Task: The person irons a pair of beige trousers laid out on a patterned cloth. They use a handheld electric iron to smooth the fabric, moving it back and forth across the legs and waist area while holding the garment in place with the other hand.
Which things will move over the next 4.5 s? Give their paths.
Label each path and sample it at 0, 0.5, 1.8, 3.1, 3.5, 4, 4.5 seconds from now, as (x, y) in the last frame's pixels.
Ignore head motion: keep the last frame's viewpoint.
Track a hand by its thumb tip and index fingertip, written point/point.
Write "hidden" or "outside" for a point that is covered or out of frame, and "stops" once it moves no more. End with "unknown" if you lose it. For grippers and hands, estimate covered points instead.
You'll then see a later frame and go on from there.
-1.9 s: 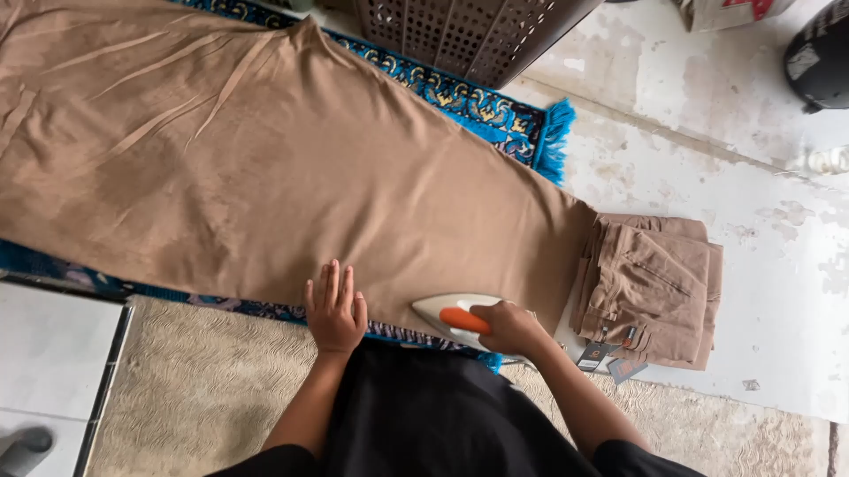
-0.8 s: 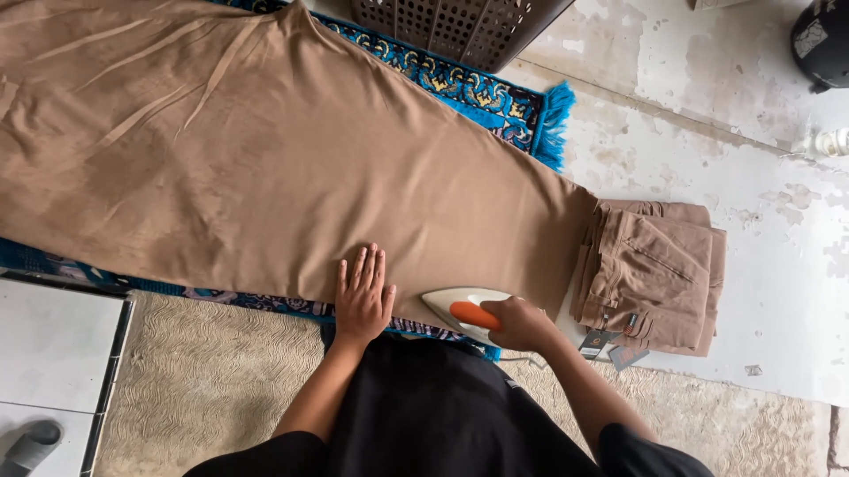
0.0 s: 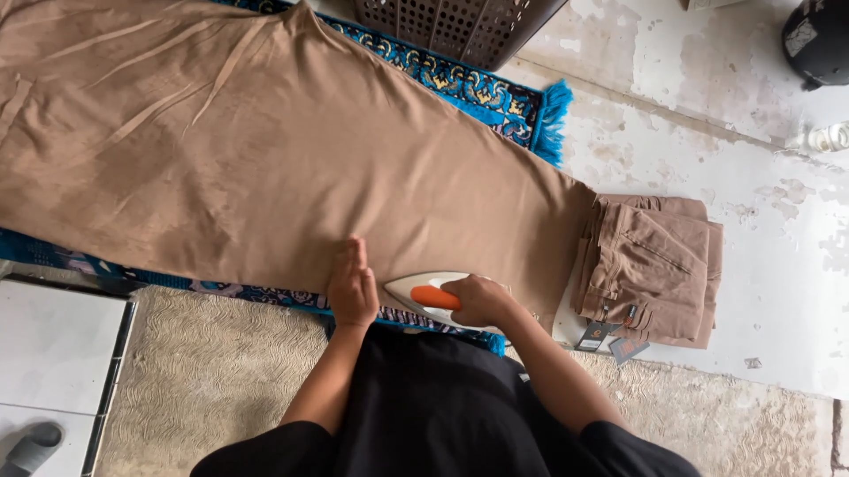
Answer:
white electric iron with orange handle: (439, 299) (431, 294) (388, 255) (429, 198) (414, 252) (386, 214) (377, 261)
left hand: (366, 268)/(359, 240) (339, 265)/(323, 236) (486, 381)/(488, 380) (353, 295)/(349, 313) (329, 292)/(330, 305) (315, 288)/(312, 297) (300, 276)/(251, 255)
right hand: (455, 315)/(442, 298) (444, 308)/(435, 291) (382, 272)/(384, 253) (432, 200)/(428, 180) (423, 268)/(415, 246) (386, 220)/(383, 203) (390, 273)/(381, 256)

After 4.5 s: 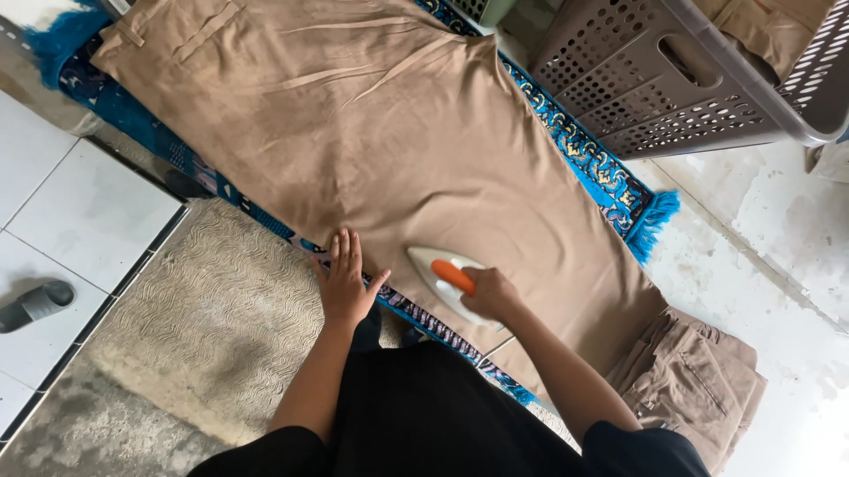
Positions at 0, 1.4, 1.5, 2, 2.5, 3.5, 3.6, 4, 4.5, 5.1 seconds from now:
white electric iron with orange handle: (454, 282) (569, 208) (555, 227) (554, 282) (578, 270) (493, 187) (511, 173) (497, 183) (430, 287) (358, 244)
left hand: (388, 270)/(355, 234) (429, 302)/(428, 261) (428, 302)/(428, 260) (425, 299)/(430, 262) (416, 294)/(412, 254) (349, 232)/(341, 201) (346, 233)/(340, 201) (344, 233)/(338, 201) (322, 216)/(313, 185) (283, 196)/(274, 164)
right hand: (463, 299)/(457, 279) (572, 213)/(573, 192) (556, 241)/(559, 222) (564, 301)/(567, 281) (586, 281)/(582, 266) (496, 187)/(502, 171) (507, 177)/(516, 163) (503, 187)/(504, 172) (439, 310)/(433, 292) (365, 262)/(361, 250)

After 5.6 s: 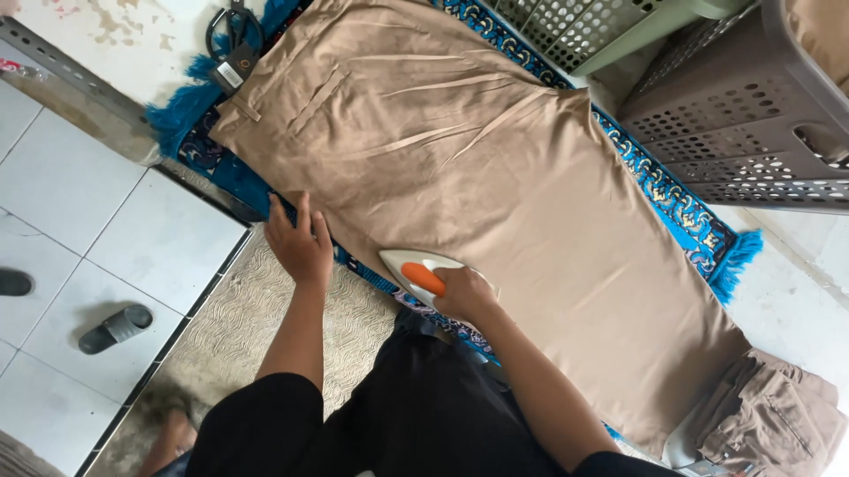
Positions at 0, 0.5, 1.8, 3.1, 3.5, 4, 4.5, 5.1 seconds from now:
white electric iron with orange handle: (428, 278) (456, 298) (452, 263) (541, 162) (521, 181) (563, 148) (496, 215) (501, 213)
left hand: (314, 213)/(303, 193) (316, 196)/(289, 192) (316, 186)/(267, 182) (412, 286)/(412, 282) (408, 284)/(400, 281) (398, 264)/(384, 277) (401, 252)/(385, 256) (402, 247)/(383, 257)
right hand: (439, 299)/(433, 284) (466, 318)/(461, 302) (460, 279)/(457, 262) (546, 171)/(556, 149) (531, 192)/(523, 181) (573, 147)/(574, 138) (510, 228)/(500, 215) (500, 218)/(506, 204)

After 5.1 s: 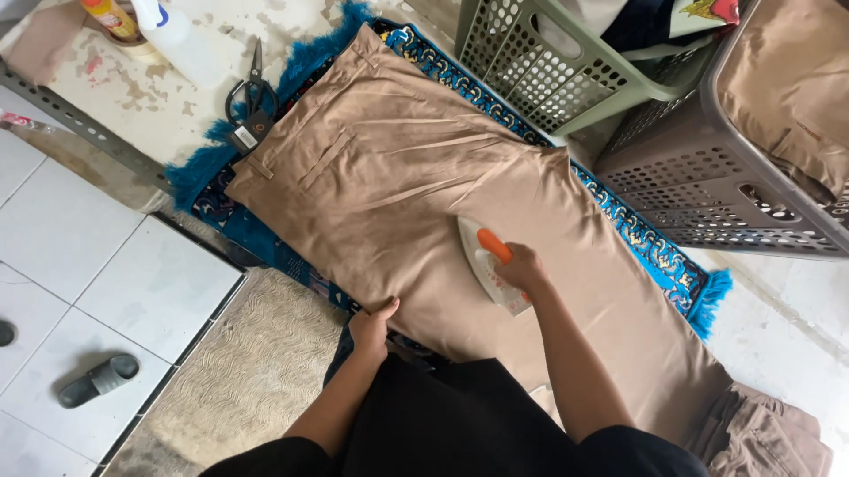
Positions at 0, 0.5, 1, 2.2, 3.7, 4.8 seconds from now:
white electric iron with orange handle: (494, 262) (474, 293) (441, 330) (429, 330) (433, 342) (445, 354)
left hand: (403, 297)/(383, 305) (389, 289)/(358, 299) (369, 277)/(345, 286) (369, 301)/(358, 304) stops
right hand: (493, 267)/(498, 254) (481, 300)/(481, 287) (452, 345)/(449, 329) (436, 347)/(435, 328) (440, 358)/(440, 346) (455, 374)/(454, 363)

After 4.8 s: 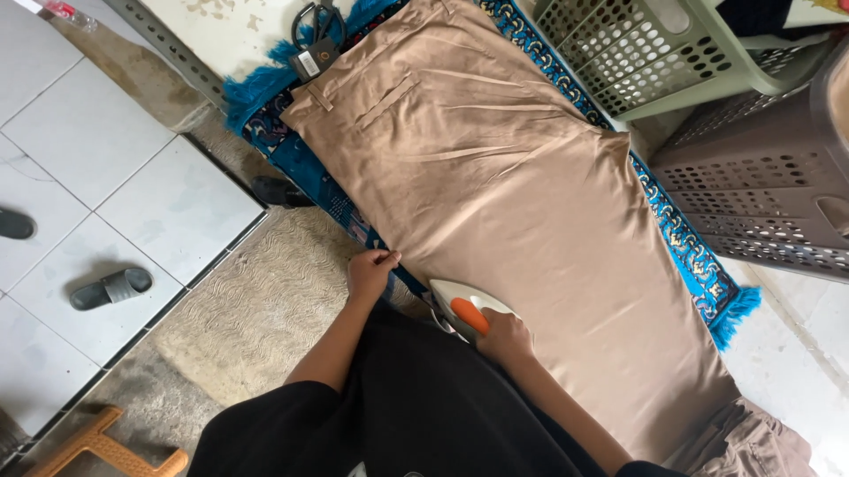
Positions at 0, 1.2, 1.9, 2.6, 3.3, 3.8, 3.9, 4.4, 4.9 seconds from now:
white electric iron with orange handle: (472, 314) (461, 304) (455, 295) (454, 293) (467, 310) (461, 312) (466, 321) (444, 314) (431, 316)
right hand: (480, 335)/(479, 324) (469, 323)/(468, 313) (465, 316)/(462, 305) (460, 311)/(461, 299) (476, 329)/(473, 316) (460, 332)/(464, 318) (464, 339)/(468, 326) (439, 333)/(443, 320) (421, 334)/(431, 319)

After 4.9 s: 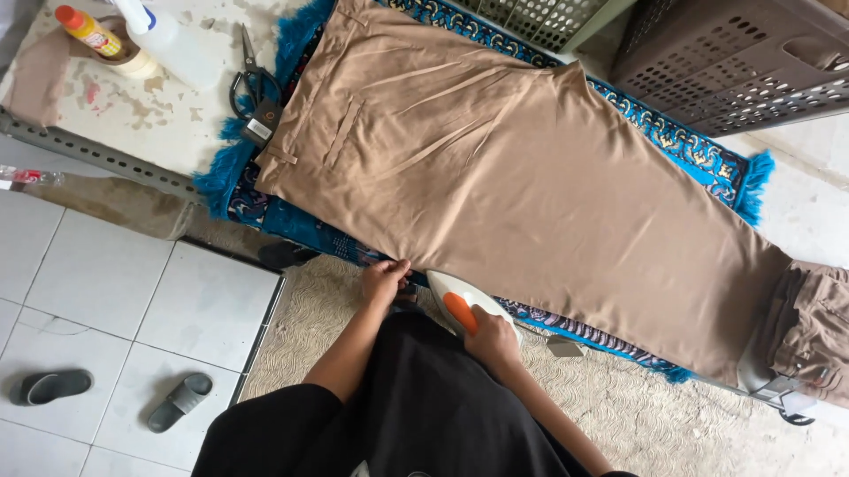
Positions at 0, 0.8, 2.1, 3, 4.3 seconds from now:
white electric iron with orange handle: (468, 311) (468, 312) (483, 321) (469, 307) (545, 255)
right hand: (466, 332)/(469, 314) (463, 331)/(468, 316) (483, 340)/(487, 326) (468, 326)/(470, 313) (541, 280)/(541, 256)

